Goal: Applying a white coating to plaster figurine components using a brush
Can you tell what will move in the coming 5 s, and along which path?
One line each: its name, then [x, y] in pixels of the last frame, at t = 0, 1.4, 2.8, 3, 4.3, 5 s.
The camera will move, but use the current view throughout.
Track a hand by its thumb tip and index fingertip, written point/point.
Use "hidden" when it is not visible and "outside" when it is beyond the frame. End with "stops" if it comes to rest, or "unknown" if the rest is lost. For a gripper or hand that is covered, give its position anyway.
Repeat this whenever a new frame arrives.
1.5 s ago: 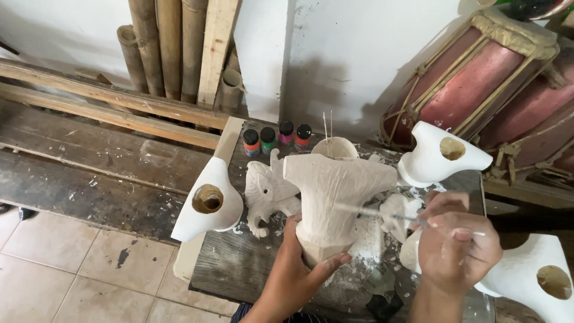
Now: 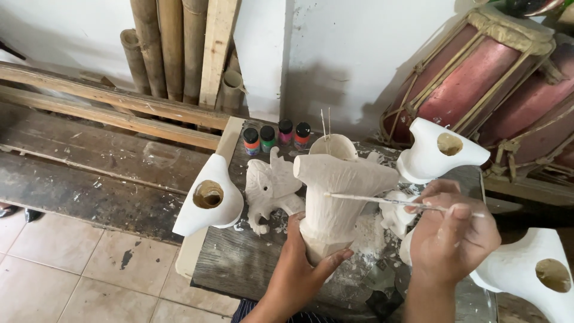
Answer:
plaster torso figurine with wet coating: [335, 199] [332, 197] [331, 197] [329, 196] [294, 183] [324, 193]
thin paintbrush: [399, 204] [394, 219] [399, 189] [383, 183] hidden [443, 177]
left hand: [347, 253]/[314, 222] [344, 255]/[311, 221] [340, 254]/[310, 220] [338, 253]/[308, 219] [314, 232]/[278, 204] [331, 241]/[299, 214]
right hand: [462, 208]/[439, 213] [443, 218]/[422, 217] [458, 195]/[445, 195] [438, 197]/[421, 193] [324, 168]/[317, 156] [499, 188]/[483, 187]

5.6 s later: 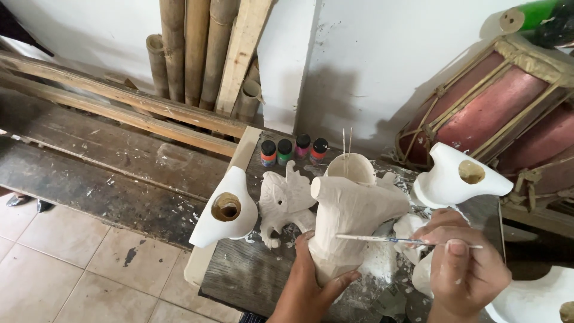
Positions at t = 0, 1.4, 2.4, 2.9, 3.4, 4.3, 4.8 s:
thin paintbrush: [404, 240] [383, 233] [378, 233] [401, 248] [386, 249] [407, 251] [419, 245]
right hand: [456, 243]/[436, 241] [442, 273]/[422, 253] [440, 278]/[422, 262] [460, 265]/[429, 249] [434, 276]/[413, 258] [477, 284]/[451, 263] [504, 262]/[464, 256]

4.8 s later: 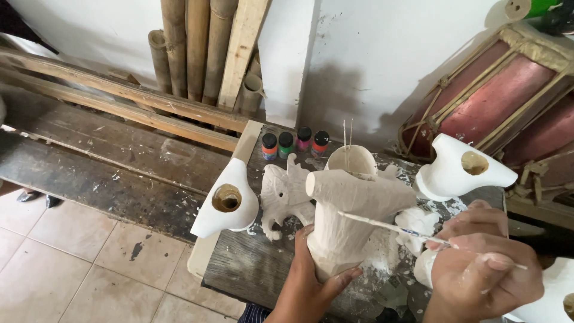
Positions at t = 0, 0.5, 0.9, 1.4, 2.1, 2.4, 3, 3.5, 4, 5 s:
plaster torso figurine with wet coating: [348, 215] [349, 216] [351, 217] [351, 217] [349, 215] [345, 213] [334, 205] [334, 202] [333, 200] [319, 199]
thin paintbrush: [417, 235] [416, 213] [405, 222] [397, 221] [413, 232] [411, 242] [383, 239] [384, 264] [375, 264] [409, 266]
left hand: [357, 270]/[325, 229] [358, 273]/[324, 227] [358, 275]/[323, 227] [358, 274]/[323, 228] [356, 273]/[325, 227] [355, 267]/[320, 230] [343, 252]/[304, 213] [339, 251]/[300, 212] [339, 252]/[300, 213] [337, 251]/[290, 212]
right hand: [502, 250]/[463, 246] [497, 238]/[471, 231] [493, 242]/[468, 235] [484, 240]/[450, 233] [492, 244]/[452, 241] [482, 265]/[452, 250] [441, 271]/[422, 269] [452, 286]/[420, 281] [441, 280]/[411, 275] [486, 288]/[455, 273]

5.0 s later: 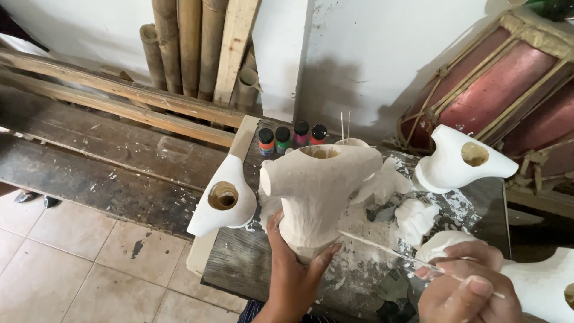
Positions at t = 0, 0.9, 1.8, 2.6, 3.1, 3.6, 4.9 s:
plaster torso figurine with wet coating: [316, 193] [314, 193] [302, 191] [396, 205] [411, 230] [421, 224] [567, 202]
thin paintbrush: [408, 258] [422, 245] hidden hidden hidden hidden hidden
left hand: [335, 245]/[286, 207] [332, 249]/[290, 206] [327, 242]/[283, 206] [365, 255]/[335, 226] [389, 306]/[358, 221] [388, 281]/[356, 221] [428, 265]/[434, 234]
right hand: [486, 279]/[454, 265] [488, 256]/[448, 257] [351, 211]/[355, 186] [353, 247]/[373, 217] [379, 282]/[381, 271] [386, 276]/[390, 245] [492, 220]/[524, 209]

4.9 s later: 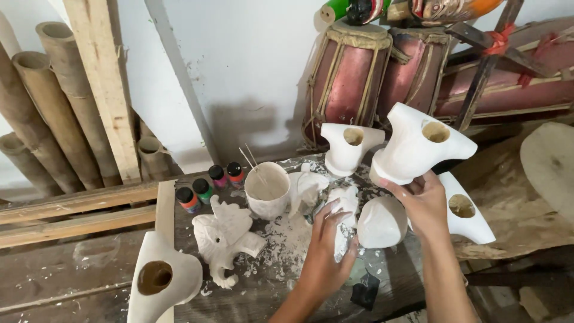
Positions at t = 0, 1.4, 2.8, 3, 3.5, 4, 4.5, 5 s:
plaster torso figurine with wet coating: [418, 145] [429, 166] [420, 167] [421, 169] [405, 128] [420, 117] [429, 122] [427, 167]
left hand: [356, 239]/[349, 212] [495, 134]/[433, 147] [541, 142]/[519, 132] [541, 138]/[501, 129] [541, 145]/[459, 149] [551, 141]/[522, 121] [567, 166]/[572, 141] [537, 141]/[549, 117]
right hand: [384, 181]/[401, 162] [383, 180]/[401, 166] [376, 184]/[396, 171] [379, 183]/[396, 170] [386, 184]/[418, 165] [400, 180]/[438, 168] [403, 183]/[457, 171] [395, 186]/[460, 177]

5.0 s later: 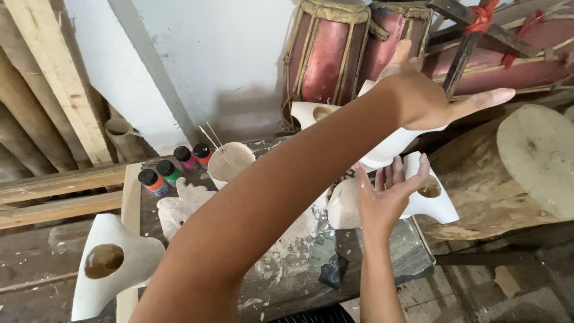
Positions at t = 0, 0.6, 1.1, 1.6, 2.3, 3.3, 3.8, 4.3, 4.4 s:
plaster torso figurine with wet coating: [387, 145] [380, 150] [371, 156] [365, 164] [367, 167] [357, 166] [369, 165] [371, 162] [370, 167]
white plaster torso figurine: [429, 195] [429, 195] [429, 195] [429, 195] [414, 189] [423, 214] stops
left hand: [490, 115]/[509, 92] [468, 120]/[396, 147] [424, 150]/[374, 156] [423, 153]/[374, 162] [405, 166]/[365, 163] [389, 152]/[373, 149] [376, 154]/[357, 162] stops
right hand: [358, 165]/[421, 156] [357, 231]/[427, 205] [376, 254]/[432, 231] [393, 251]/[453, 231] [397, 202]/[446, 164] [364, 183]/[374, 132] [383, 157]/[373, 137] [376, 153]/[367, 122] [374, 155]/[372, 120]

